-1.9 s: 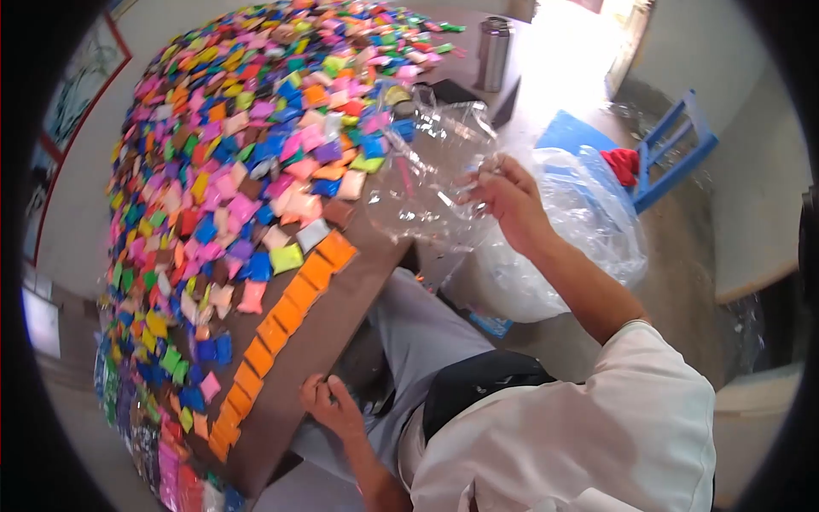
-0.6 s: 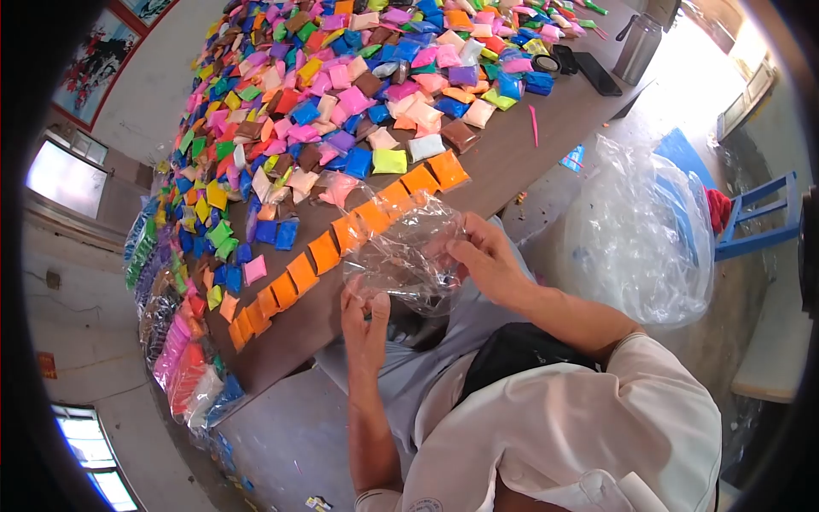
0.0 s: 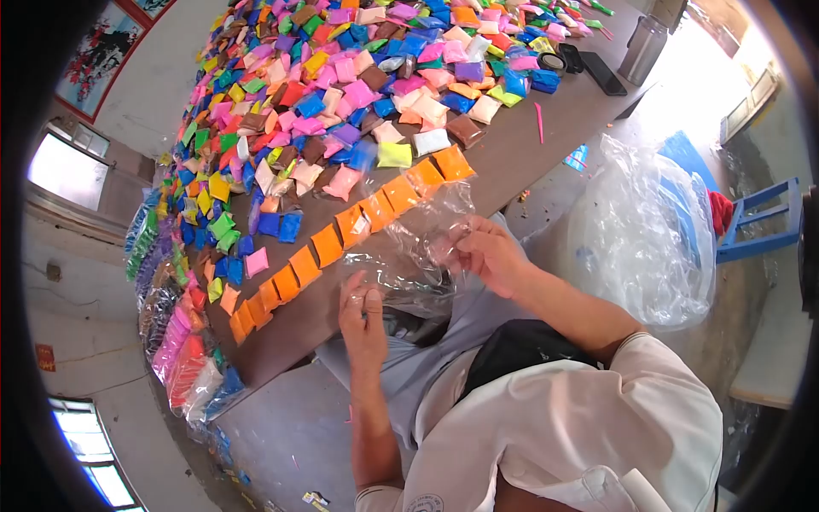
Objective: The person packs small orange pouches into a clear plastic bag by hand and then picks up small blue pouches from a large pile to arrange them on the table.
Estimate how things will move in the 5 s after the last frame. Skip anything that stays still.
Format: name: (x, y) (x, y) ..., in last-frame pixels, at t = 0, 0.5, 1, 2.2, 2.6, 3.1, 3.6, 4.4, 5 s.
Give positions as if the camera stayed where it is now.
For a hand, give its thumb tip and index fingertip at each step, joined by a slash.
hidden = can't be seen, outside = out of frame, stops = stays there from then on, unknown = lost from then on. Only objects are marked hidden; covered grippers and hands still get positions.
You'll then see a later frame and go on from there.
clear plastic bag: (407, 250) (413, 254) (417, 255) (429, 284) (431, 286) (438, 284) (408, 261) (392, 253) (392, 267)
left hand: (372, 292)/(375, 288) (363, 299)/(366, 286) (369, 306)/(371, 292) (389, 324)/(377, 314) (401, 329)/(394, 319) (366, 318)/(365, 306) (330, 294)/(333, 288) (327, 303)/(329, 294) (320, 313)/(335, 306)
right hand: (461, 244)/(451, 236) (476, 231)/(463, 208) (477, 210)/(484, 173) (481, 238)/(488, 237) (485, 237)/(488, 236) (515, 230)/(511, 222) (489, 216)/(508, 186) (386, 328)/(383, 310) (436, 186)/(437, 189)

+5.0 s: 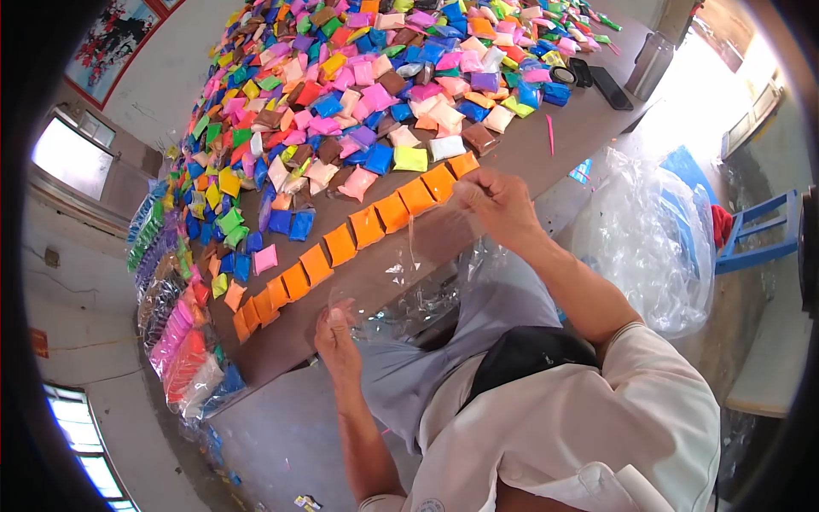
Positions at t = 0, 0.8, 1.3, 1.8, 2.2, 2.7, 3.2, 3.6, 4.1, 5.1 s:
clear plastic bag: (409, 266) (416, 265) (419, 279) (421, 285) (435, 293) (444, 290) (438, 271) (426, 269) (420, 270) (396, 286)
left hand: (334, 310)/(348, 304) (331, 298)/(353, 304) (337, 305)/(360, 320) (342, 310)/(363, 324) (351, 313)/(370, 317) (373, 310)/(387, 306) (345, 317)/(362, 334) (343, 314)/(362, 331) (354, 307)/(363, 303) (327, 310)/(343, 306)
right hand: (457, 188)/(457, 192) (467, 186)/(467, 167) (412, 229)/(401, 210) (421, 235)/(415, 230) (448, 254)/(435, 252) (473, 254)/(466, 252) (485, 143)/(488, 152) (485, 236)/(481, 181) (405, 348)/(397, 329) (470, 299)/(461, 279)

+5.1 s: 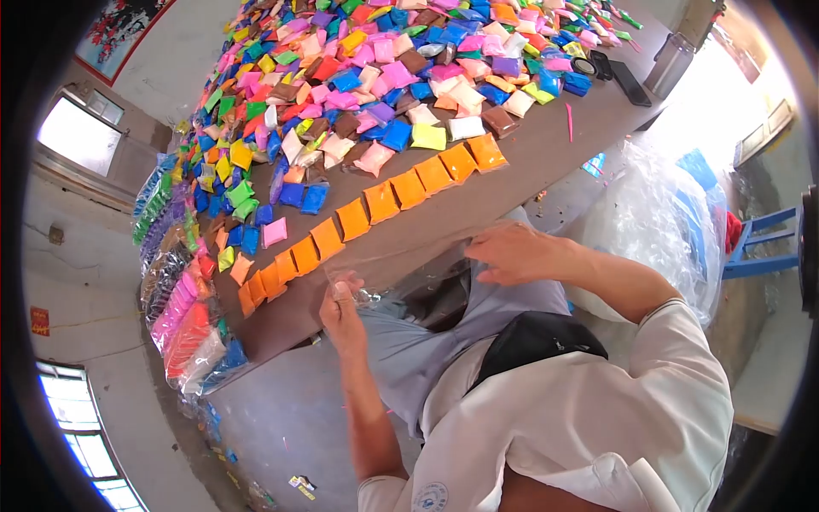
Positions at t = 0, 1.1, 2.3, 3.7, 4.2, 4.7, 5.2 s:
clear plastic bag: (409, 262) (406, 271) (415, 248) (430, 241) (426, 219) (426, 228) (417, 216)
pair of orange pouches: (472, 157) (472, 157) (459, 158) (393, 246) (380, 260) (377, 268) (370, 263)
left hand: (337, 284)/(353, 281) (316, 296)/(337, 295) (340, 296)/(358, 298) (348, 270)/(367, 262) (349, 261)/(362, 259) (345, 261)/(359, 258) (344, 257)/(356, 246)
right hand: (484, 280)/(476, 259) (489, 319)/(467, 302) (474, 167)/(460, 143) (405, 255)/(401, 227) (386, 262)/(388, 242) (380, 280)/(392, 264) (386, 282)/(383, 261)

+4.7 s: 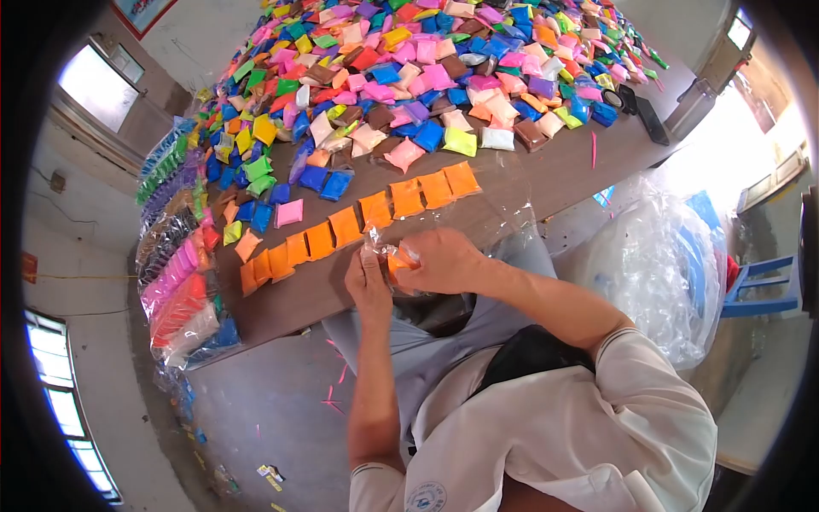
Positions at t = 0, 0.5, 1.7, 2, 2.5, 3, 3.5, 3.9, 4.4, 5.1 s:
clear plastic bag: (450, 230) (445, 216) (445, 218) (447, 217) (453, 215) (457, 216) (459, 214) (462, 215) (459, 222) (458, 227)
left hand: (365, 251)/(378, 251) (367, 247)/(378, 238) (382, 250)/(384, 241) (384, 253)/(385, 243) (385, 254)/(387, 244) (377, 251)/(386, 244) (386, 251)/(387, 242) (388, 252)/(387, 242) (385, 252)/(386, 244) (379, 251)/(387, 250)
right hand: (402, 274)/(415, 261) (409, 277)/(405, 256) (417, 264)/(412, 252) (421, 269)/(411, 256) (414, 268)/(413, 255) (406, 289)/(409, 261) (403, 289)/(407, 258) (412, 281)/(417, 263) (439, 254)/(440, 237) (472, 188)/(465, 166)

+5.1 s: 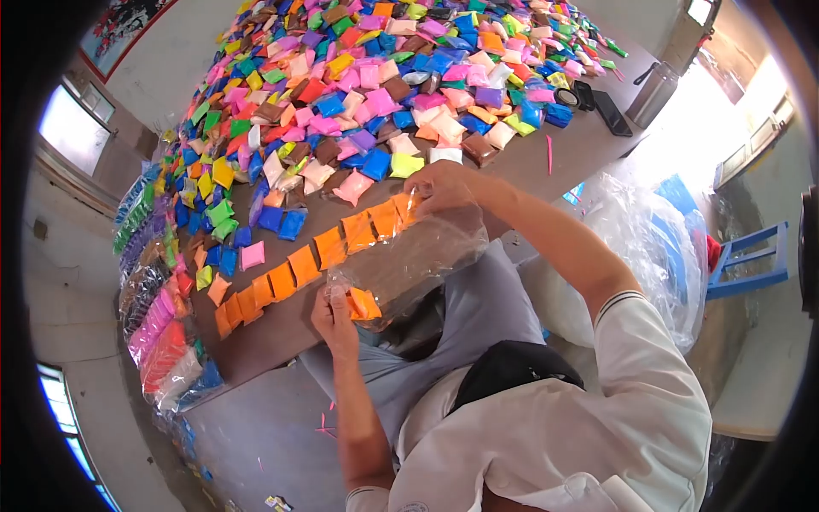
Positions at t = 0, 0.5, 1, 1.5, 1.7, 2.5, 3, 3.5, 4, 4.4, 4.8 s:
clear plastic bag: (409, 256) (408, 262) (404, 264) (407, 263) (403, 264) (384, 246) stops
pair of orange pouches: (409, 206) (397, 218) (381, 221) (477, 148) (442, 226) (365, 273) (368, 277) (379, 271) (370, 275) stops
left hand: (333, 290)/(343, 287) (336, 292)/(343, 287) (336, 294)/(342, 286) (335, 294)/(342, 289) (335, 294)/(342, 289) (318, 281)/(331, 283) (323, 282)/(331, 276) stops
right hand: (420, 215)/(412, 192) (417, 227)/(404, 197) (389, 239)/(371, 202) (476, 162)/(477, 138) (448, 241)/(447, 204) (358, 271)/(381, 257) (365, 254)/(392, 254) (398, 241)/(408, 233) (380, 269)/(387, 251) (375, 271)/(380, 260) (315, 186)/(316, 179)

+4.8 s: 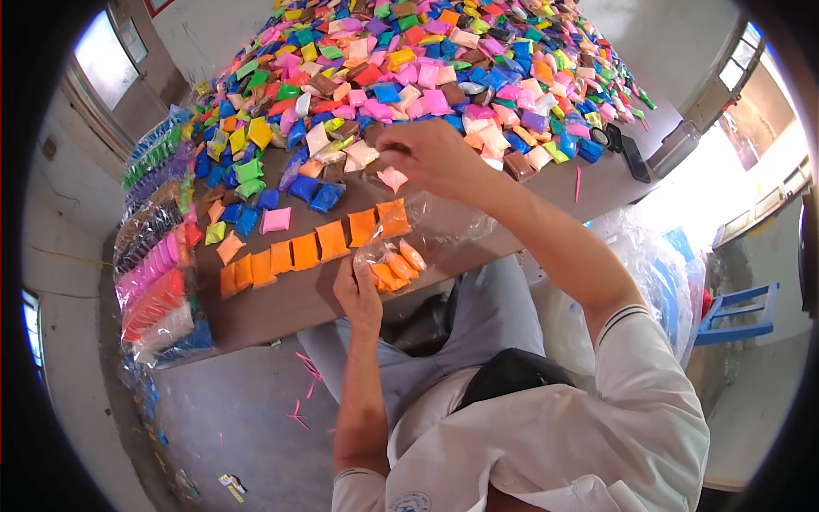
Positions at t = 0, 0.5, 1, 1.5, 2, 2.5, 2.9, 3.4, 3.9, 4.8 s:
clear plastic bag: (425, 234) (416, 246) (420, 239) (412, 250) (410, 257) (424, 241) (422, 236) (428, 240) (429, 238) (404, 260)
pair of orange pouches: (377, 223) (377, 223) (373, 222) (352, 233) (343, 237) (418, 183) (430, 242) (435, 249) (434, 254) (429, 257)
right hand: (386, 157)/(386, 151) (401, 233)/(393, 206) (382, 214)/(384, 196) (357, 222)/(352, 200) (371, 247)/(344, 220) (426, 195)/(396, 177) (431, 247)/(443, 245) (430, 232)/(450, 243) (434, 246)/(452, 250) (319, 252)/(318, 236)

